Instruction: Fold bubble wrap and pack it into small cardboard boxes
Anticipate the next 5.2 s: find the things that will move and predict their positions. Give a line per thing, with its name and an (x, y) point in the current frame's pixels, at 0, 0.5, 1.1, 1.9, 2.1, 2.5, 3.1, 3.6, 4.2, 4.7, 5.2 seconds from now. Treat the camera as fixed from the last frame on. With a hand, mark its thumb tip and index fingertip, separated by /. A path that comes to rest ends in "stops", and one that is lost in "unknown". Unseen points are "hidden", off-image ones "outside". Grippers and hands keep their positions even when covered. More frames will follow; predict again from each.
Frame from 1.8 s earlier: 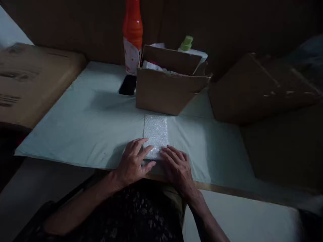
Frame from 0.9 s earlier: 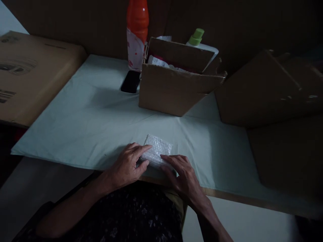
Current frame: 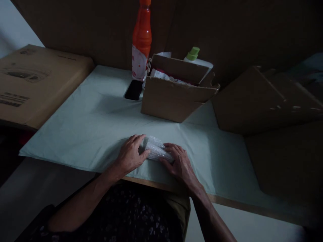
bubble wrap strip: (157, 149) (159, 150) (160, 155) (239, 64) (187, 64) (171, 91) (172, 86) (202, 95) (145, 119) (73, 80) hidden
small cardboard box with white packets: (176, 89) (176, 89) (176, 89) (176, 89) (179, 89) (177, 89) (179, 88) (218, 98) (153, 118) (78, 81) (53, 50)
left hand: (147, 149)/(147, 136) (151, 152)/(149, 132) (153, 157)/(152, 135) (158, 88)/(164, 84) (155, 97)/(161, 95) (159, 90)/(164, 88) (150, 97)/(141, 77) (182, 109)/(173, 86) (128, 147)/(111, 109) (69, 109)/(33, 85) (57, 69)/(17, 52)
right hand: (161, 157)/(162, 150) (161, 157)/(163, 145) (163, 162)/(162, 152) (236, 84)/(235, 88) (195, 72)/(191, 72) (172, 92)/(169, 94) (225, 98)/(223, 96) (226, 119)/(227, 118) (175, 133)/(178, 123) (100, 79)/(106, 72) (75, 85)/(73, 71)

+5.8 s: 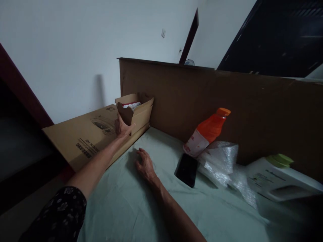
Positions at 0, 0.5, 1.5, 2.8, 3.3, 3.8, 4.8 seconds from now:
bubble wrap strip: hidden hidden (232, 163) (232, 163) (237, 161) outside outside
right hand: (136, 162)/(134, 152) (135, 177)/(134, 178) unknown

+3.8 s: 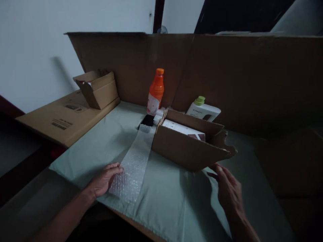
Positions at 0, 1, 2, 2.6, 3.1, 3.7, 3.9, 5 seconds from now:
bubble wrap strip: (134, 163) (132, 186) (136, 166) (135, 175) (134, 181) (135, 177) (131, 181) (226, 132)
left hand: (124, 169)/(120, 170) (114, 203)/(117, 212) (119, 192)/(131, 183) (123, 186)/(128, 180) (118, 197)/(127, 187) (122, 184)/(122, 171) (124, 189)/(128, 176) (166, 133)/(168, 119)
right hand: (216, 166)/(209, 164) (150, 190)/(140, 178) (143, 191)/(143, 177) (142, 195)/(140, 184) (135, 198)/(131, 191) (139, 191)/(135, 182) (136, 192)/(135, 183) (238, 130)/(242, 124)

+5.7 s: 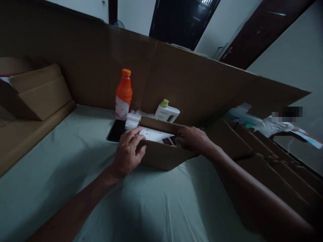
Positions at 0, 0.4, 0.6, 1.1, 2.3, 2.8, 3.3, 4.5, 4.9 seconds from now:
small cardboard box with white carton: (161, 143) (163, 144) (160, 143) (147, 164) outside outside stops
bubble wrap strip: (179, 141) (181, 142) (179, 138) (166, 155) hidden hidden hidden hidden hidden
small cardboard box with red packets: hidden hidden hidden hidden hidden hidden (237, 146) (237, 146) (175, 164)
left hand: (144, 143)/(146, 139) (138, 149)/(130, 129) (145, 151)/(140, 136) (120, 196)/(114, 181) outside (8, 167)/outside (48, 165)/(19, 159) (147, 199)/(137, 170) (148, 184)/(141, 162)
right hand: (180, 137)/(179, 138) (198, 156)/(195, 151) (182, 158)/(181, 154) (169, 178)/(171, 179) (23, 126)/(22, 108) (67, 158)/(57, 156) (114, 176)/(108, 172) (245, 189)/(230, 176) (197, 178)/(188, 168)

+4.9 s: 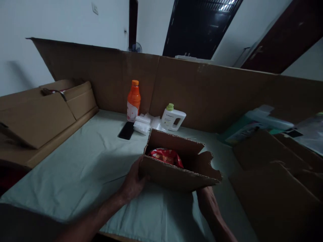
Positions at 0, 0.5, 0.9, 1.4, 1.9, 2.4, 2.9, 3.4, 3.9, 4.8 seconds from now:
small cardboard box with red packets: (177, 163) (161, 158) (157, 155) (152, 151) (145, 152) (147, 151) (148, 150) (155, 149) (161, 141) (161, 141)
bubble wrap strip: (157, 124) (157, 124) (161, 126) (200, 158) (194, 158) (184, 165) (195, 166) (212, 167) (204, 166) (174, 207)
bubble wrap strip: hidden hidden hidden hidden (199, 144) (185, 144) (206, 149) stops
left hand: (147, 175)/(143, 156) (133, 166)/(131, 154) unknown
right hand: (196, 177)/(190, 168) (172, 131)/(171, 136) (162, 123)/(163, 127) (215, 173)/(215, 177) (215, 162)/(212, 158) (178, 139)/(174, 138) (213, 183)/(206, 176) (171, 176)/(173, 160) (209, 170)/(211, 164) (205, 190)/(205, 181)

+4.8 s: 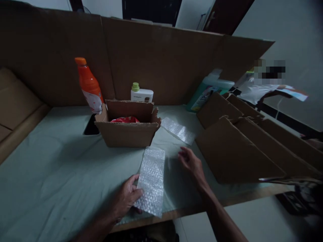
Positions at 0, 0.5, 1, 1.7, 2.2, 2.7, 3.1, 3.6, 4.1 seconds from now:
bubble wrap strip: (151, 181) (151, 187) (145, 217) (181, 168) (179, 168) (177, 166) (177, 161) (179, 158) (177, 155)
bubble wrap strip: (177, 130) (179, 137) (173, 157) (173, 157) (173, 157) (173, 157) (178, 161) (178, 156) (177, 154)
left hand: (147, 189)/(145, 178) (144, 197)/(138, 179) (132, 229)/(138, 208) (178, 187)/(174, 179) (176, 187)/(168, 176) (159, 186)/(167, 178) (162, 181)/(171, 178) (166, 166)/(168, 169) (165, 171)/(170, 164)
right hand: (177, 155)/(177, 147) (179, 148)/(176, 149) (157, 171)/(156, 170) (179, 145)/(177, 145) (179, 151)/(174, 149) (190, 199)/(182, 182) (187, 188)/(180, 188) (193, 166)/(191, 162) (182, 179)/(174, 173)

